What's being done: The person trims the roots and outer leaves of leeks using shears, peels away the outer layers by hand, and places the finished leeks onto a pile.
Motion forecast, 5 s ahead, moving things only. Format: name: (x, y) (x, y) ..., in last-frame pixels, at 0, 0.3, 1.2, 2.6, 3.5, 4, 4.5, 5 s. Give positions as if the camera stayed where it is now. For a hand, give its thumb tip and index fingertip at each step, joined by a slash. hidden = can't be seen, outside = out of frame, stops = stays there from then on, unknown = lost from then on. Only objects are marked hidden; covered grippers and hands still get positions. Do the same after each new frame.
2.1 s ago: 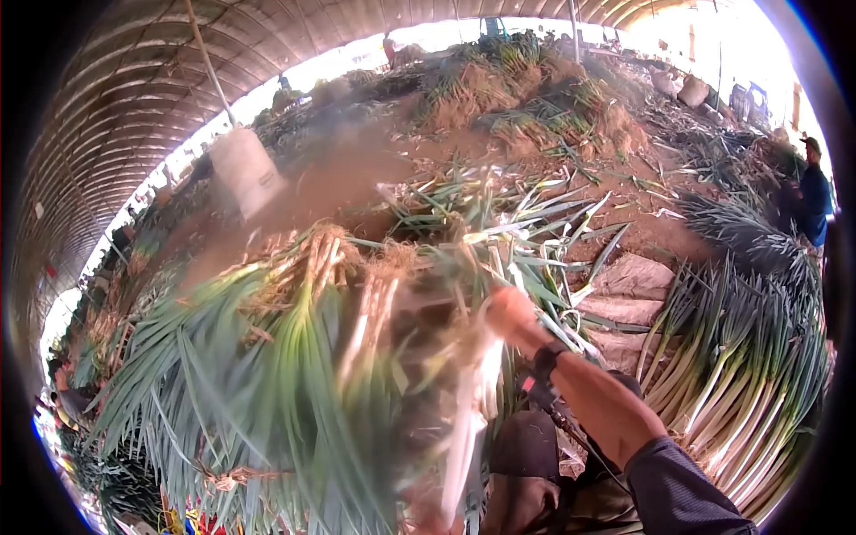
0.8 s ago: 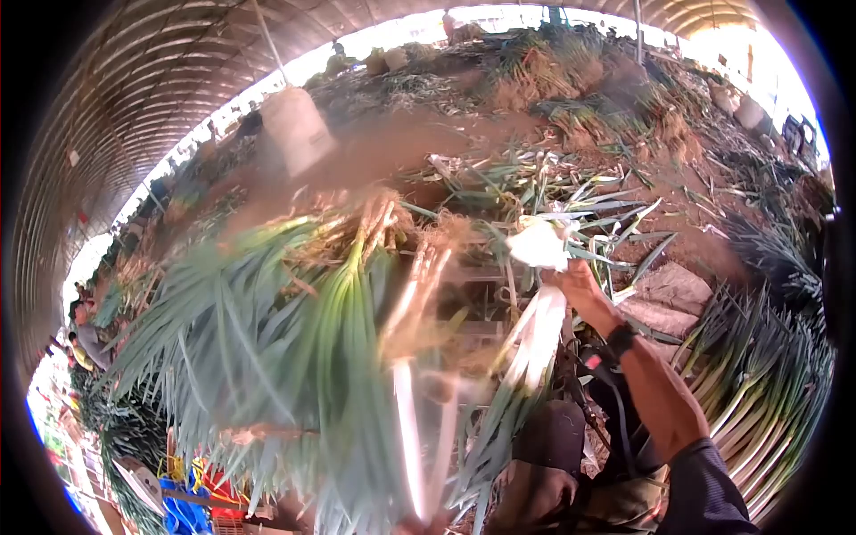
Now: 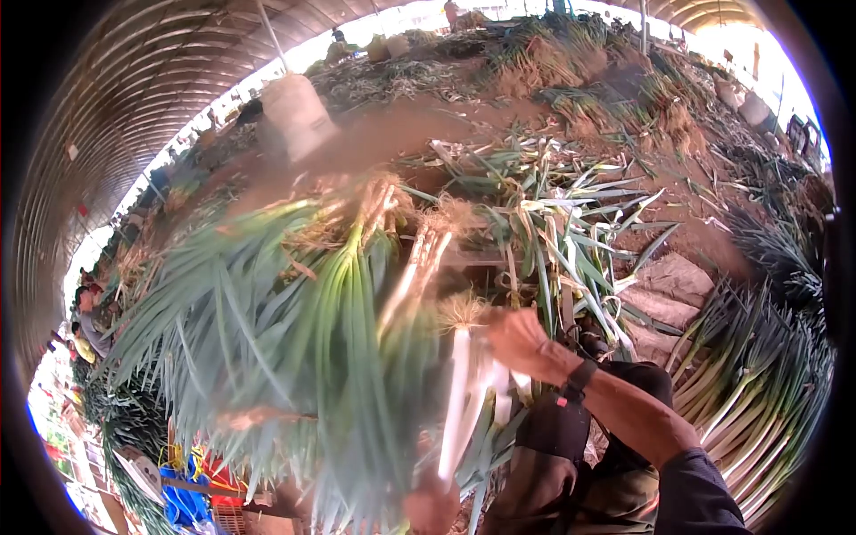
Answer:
pair of white-stemmed leeks: (453, 428) (393, 453) (390, 426) (561, 376) (562, 391) (569, 391) (698, 293) hidden
bunch of loose outer leek leaves: (506, 395) (520, 347) (533, 218) hidden hidden hidden hidden hidden
left hand: (456, 482)/(432, 467) (410, 498)/(388, 486) (414, 464)/(416, 461) (519, 419)/(518, 416) (504, 447)/(511, 426) (513, 451)/(512, 430) (437, 437)/(439, 415) (466, 421)/(459, 410)
right hand: (495, 333)/(484, 333) (528, 290)/(517, 282) (535, 267)/(534, 265) (571, 358)/(574, 352) (580, 370)/(582, 365) (594, 356)/(588, 357) (773, 292)/(766, 266) unknown

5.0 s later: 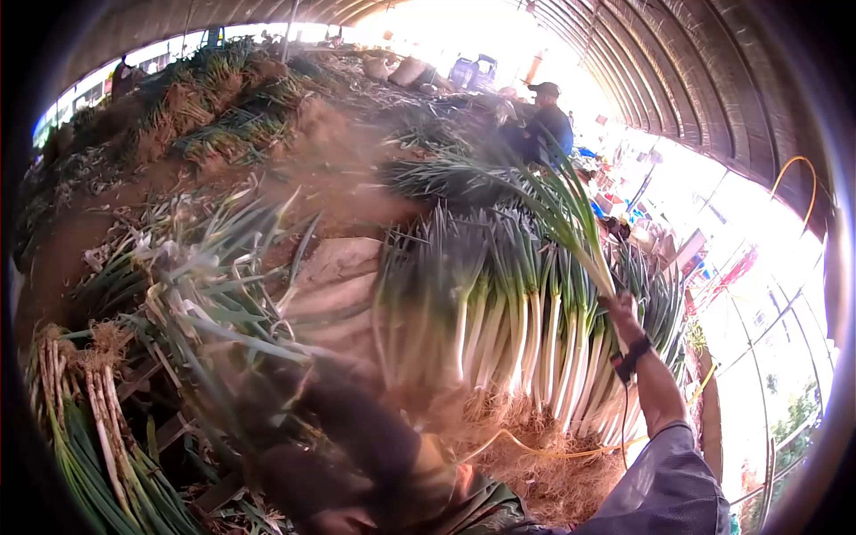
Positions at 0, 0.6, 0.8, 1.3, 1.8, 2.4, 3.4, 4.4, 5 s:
metal trimming tool with hose: hidden hidden hidden (258, 420) (221, 420) (201, 385) (187, 387) (190, 379) (192, 376)
thick leek with roots: hidden hidden hidden hidden hidden (118, 452) (188, 440) stops
left hand: (238, 534)/(228, 528) (253, 531)/(238, 523) outside/(255, 532) (266, 511)/(254, 506) (248, 500)/(241, 492) (140, 483)/(110, 471) (158, 478)/(131, 474) (152, 458)/(148, 471) (161, 467)/(140, 462)
right hand: (600, 301)/(609, 301) (412, 357)/(433, 359) (302, 426)/(286, 412) (299, 458)/(266, 414) (241, 437)/(240, 425) (212, 408)/(209, 383) (199, 414)/(195, 379) (201, 397)/(197, 389) (202, 388)/(199, 385)

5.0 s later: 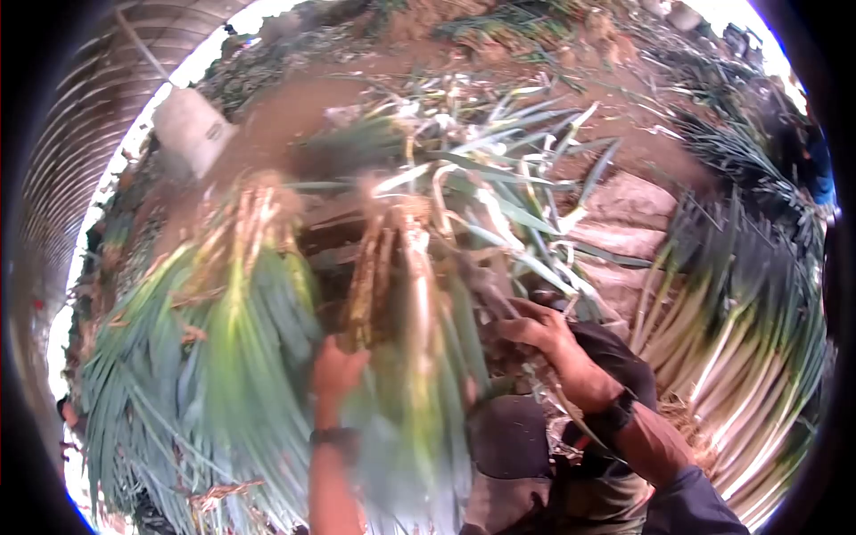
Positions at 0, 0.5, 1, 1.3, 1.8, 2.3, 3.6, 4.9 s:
metal trimming tool with hose: (492, 302) (501, 298) (482, 312) (479, 332) (518, 399) (504, 411) (481, 429) (485, 348)
thick leek with roots: (421, 341) (421, 341) (421, 341) (421, 341) (433, 357) (416, 353) (424, 374) (449, 355)
left hand: (366, 354)/(338, 337) (381, 360)/(355, 343) (355, 363)/(335, 351) (441, 397)/(425, 395) (446, 392)/(424, 381) (425, 366)/(400, 355) (444, 409)/(419, 401) (460, 384)/(440, 370)
right hand: (508, 328)/(492, 312) (522, 328)/(506, 325) (507, 345)/(495, 351) (503, 377)/(495, 345) (532, 446)/(542, 394) (518, 458)/(540, 414) (494, 472)/(520, 427) (501, 385)/(523, 351)

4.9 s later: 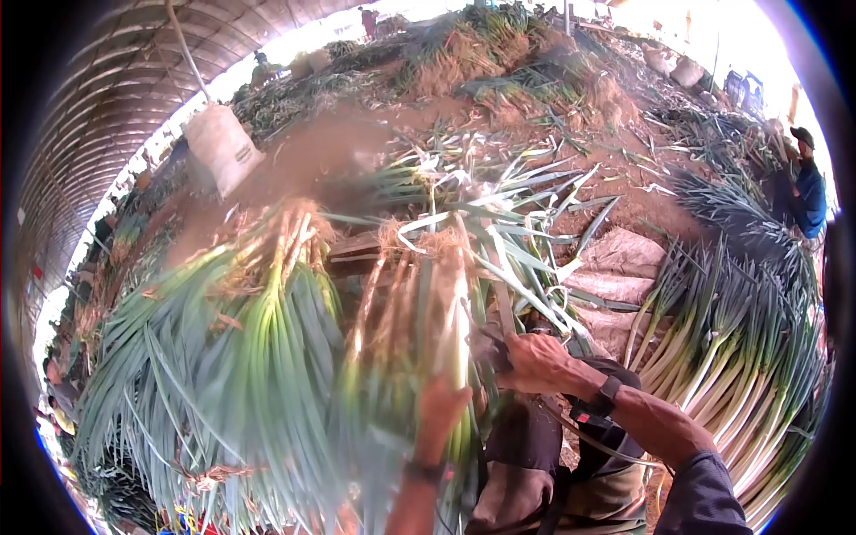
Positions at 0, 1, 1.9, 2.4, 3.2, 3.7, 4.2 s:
metal trimming tool with hose: (492, 350) (499, 344) (516, 401) (514, 397) (482, 327) (477, 316) (503, 412)
thick leek with roots: (459, 364) (455, 356) (480, 373) stops
leek with roots: hidden (430, 356) (438, 368) (442, 366) stops
left hand: (467, 390)/(449, 380) (468, 383)/(443, 366) (457, 390)/(426, 370) (376, 278)/(370, 241) (456, 404)/(441, 391) (464, 406)/(445, 395) (450, 406)/(426, 391)
right hand: (504, 380)/(522, 355) (510, 369)/(522, 345) (531, 439)/(547, 404) (526, 431)/(542, 399) (491, 349)/(492, 323) (487, 343)/(498, 318) (522, 449)/(530, 412)

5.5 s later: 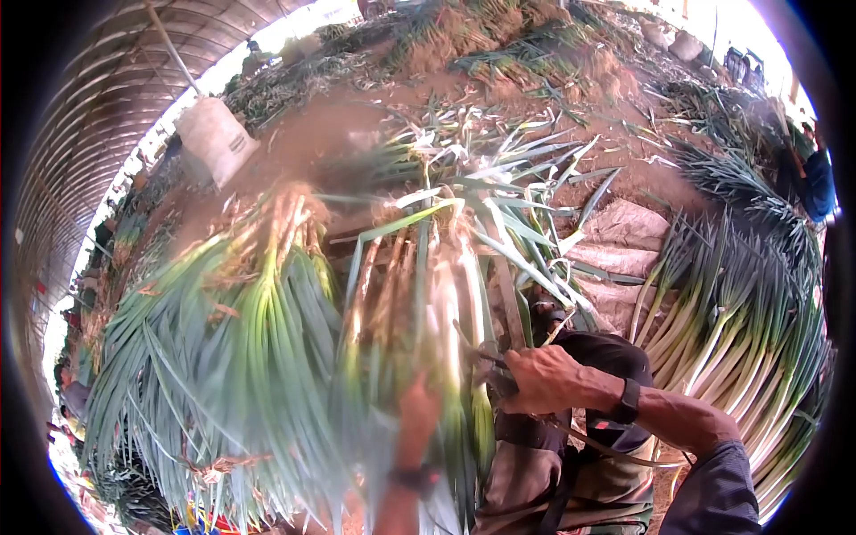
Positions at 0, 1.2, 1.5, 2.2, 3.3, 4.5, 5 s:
metal trimming tool with hose: (492, 369) (509, 385) (512, 391) (518, 424) (505, 384) (480, 406) (481, 397)
leek with roots: (441, 354) (445, 356) (448, 360) (449, 370) (442, 356) (473, 357) (473, 357)
leek with roots: hidden hidden hidden (407, 356) (407, 356) (418, 361) (428, 359)
left hand: (434, 389)/(428, 366) (462, 406)/(437, 387) (470, 401)/(435, 392) (464, 412)/(432, 386) (459, 402)/(447, 404) (428, 378)/(425, 376) (428, 380)/(422, 371)
right hand: (508, 403)/(523, 373) (526, 423)/(538, 387) (531, 429)/(544, 392) (540, 459)/(549, 420) (527, 420)/(538, 385) (500, 441)/(510, 403) (493, 431)/(509, 396)

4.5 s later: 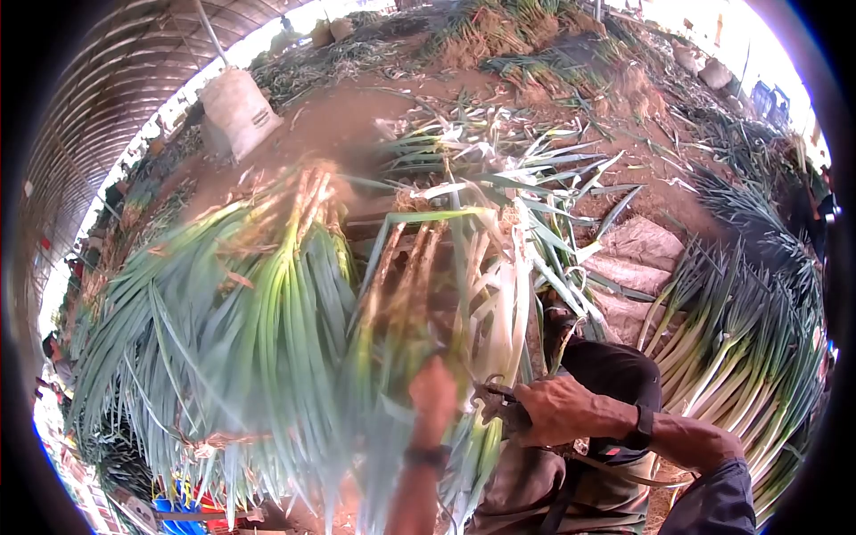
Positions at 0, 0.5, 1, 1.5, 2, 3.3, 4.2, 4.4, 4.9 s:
metal trimming tool with hose: (499, 401) (501, 393) (494, 348) (484, 317) (499, 360) (471, 405) (456, 381) (459, 362) (449, 323)
leek with roots: (439, 350) (449, 350) (457, 351) (455, 342) (448, 346) (469, 346) (469, 346) hidden hidden
left hand: (441, 370)/(438, 368) (440, 372)/(435, 362) (442, 373)/(444, 366) (461, 378)/(449, 371) (459, 375)/(446, 358) (418, 378)/(407, 367) (424, 362)/(416, 359) (441, 361)/(424, 353) (438, 349)/(416, 333)
right hand: (516, 438)/(529, 401) (510, 428)/(528, 394) (504, 379)/(503, 336) (496, 337)/(491, 310) (508, 394)/(522, 362) (488, 443)/(507, 404) (469, 415)/(463, 371) (472, 398)/(465, 351) (462, 349)/(455, 312)

